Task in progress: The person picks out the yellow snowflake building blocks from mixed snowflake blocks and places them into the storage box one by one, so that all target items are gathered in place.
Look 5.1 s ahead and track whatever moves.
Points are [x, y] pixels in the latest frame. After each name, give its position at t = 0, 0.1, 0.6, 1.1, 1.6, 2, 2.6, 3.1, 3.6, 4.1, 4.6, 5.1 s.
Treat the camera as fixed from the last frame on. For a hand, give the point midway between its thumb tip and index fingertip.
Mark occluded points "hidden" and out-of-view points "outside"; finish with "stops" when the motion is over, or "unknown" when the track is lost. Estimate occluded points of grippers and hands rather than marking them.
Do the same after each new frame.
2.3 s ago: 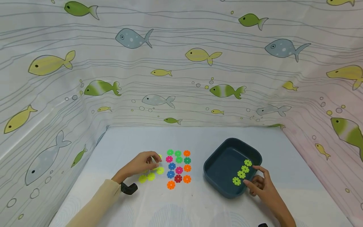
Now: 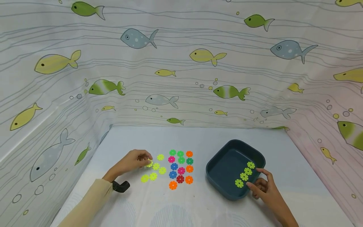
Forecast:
yellow snowflake block: [150, 164] [151, 163] [155, 159] [163, 156] [172, 154] [180, 154] [191, 155] [200, 157] [209, 162] [218, 167] [226, 170] [233, 173]
left hand: [147, 162] [148, 162] [152, 158] [160, 157] [168, 156] [176, 156] [188, 156] [197, 158] [206, 163] [216, 167] [224, 170] [231, 173]

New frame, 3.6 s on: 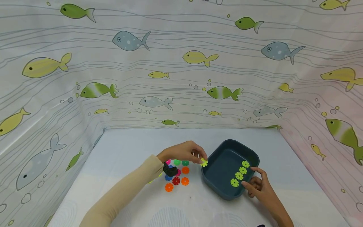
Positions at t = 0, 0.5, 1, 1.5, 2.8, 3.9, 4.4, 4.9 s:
yellow snowflake block: [204, 163] [213, 167] [221, 170] [228, 173] [231, 187] [229, 189] stops
left hand: [201, 163] [211, 168] [219, 171] [226, 173] [230, 187] [229, 186] [226, 176] [216, 167]

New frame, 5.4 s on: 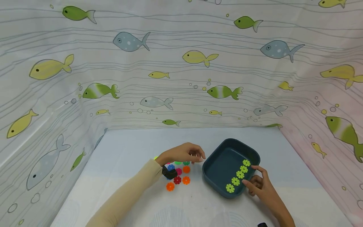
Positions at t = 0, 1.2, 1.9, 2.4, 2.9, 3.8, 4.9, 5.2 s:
yellow snowflake block: [156, 158] [156, 158] [157, 158] [157, 156] [156, 154] [163, 153] [176, 152] [179, 152]
left hand: [200, 161] [162, 155] [156, 159] [156, 159] [156, 156] [162, 155] [174, 154] [177, 155]

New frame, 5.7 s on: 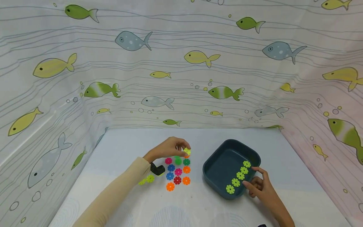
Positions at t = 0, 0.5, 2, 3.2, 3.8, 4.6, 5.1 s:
yellow snowflake block: [187, 151] [198, 150] [226, 155] [239, 155] [240, 158] stops
left hand: [185, 154] [196, 153] [226, 156] [239, 156] [239, 159] [239, 158] [240, 153]

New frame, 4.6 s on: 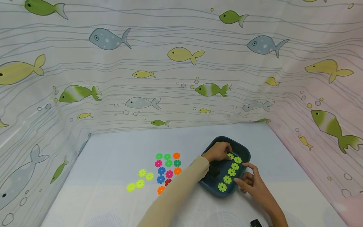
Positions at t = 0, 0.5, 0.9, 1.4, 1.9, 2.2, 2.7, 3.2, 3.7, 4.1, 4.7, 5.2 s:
left hand: [229, 156] [230, 150] [226, 151] [219, 153] [210, 155] [204, 156] [189, 158] [171, 164] [151, 168] [143, 172] [138, 174] [138, 173]

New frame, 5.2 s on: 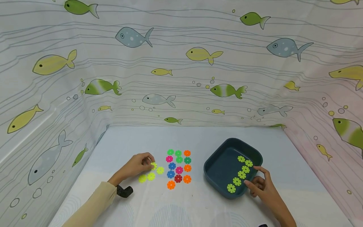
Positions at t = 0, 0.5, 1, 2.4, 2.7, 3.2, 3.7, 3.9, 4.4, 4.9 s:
yellow snowflake block: [154, 166] [154, 165] [157, 162] [171, 157] [173, 156] [182, 157] [193, 154] [197, 155] [207, 157] [215, 159]
left hand: [150, 166] [151, 165] [154, 163] [168, 157] [170, 157] [179, 157] [190, 156] [194, 156] [204, 159] [212, 160]

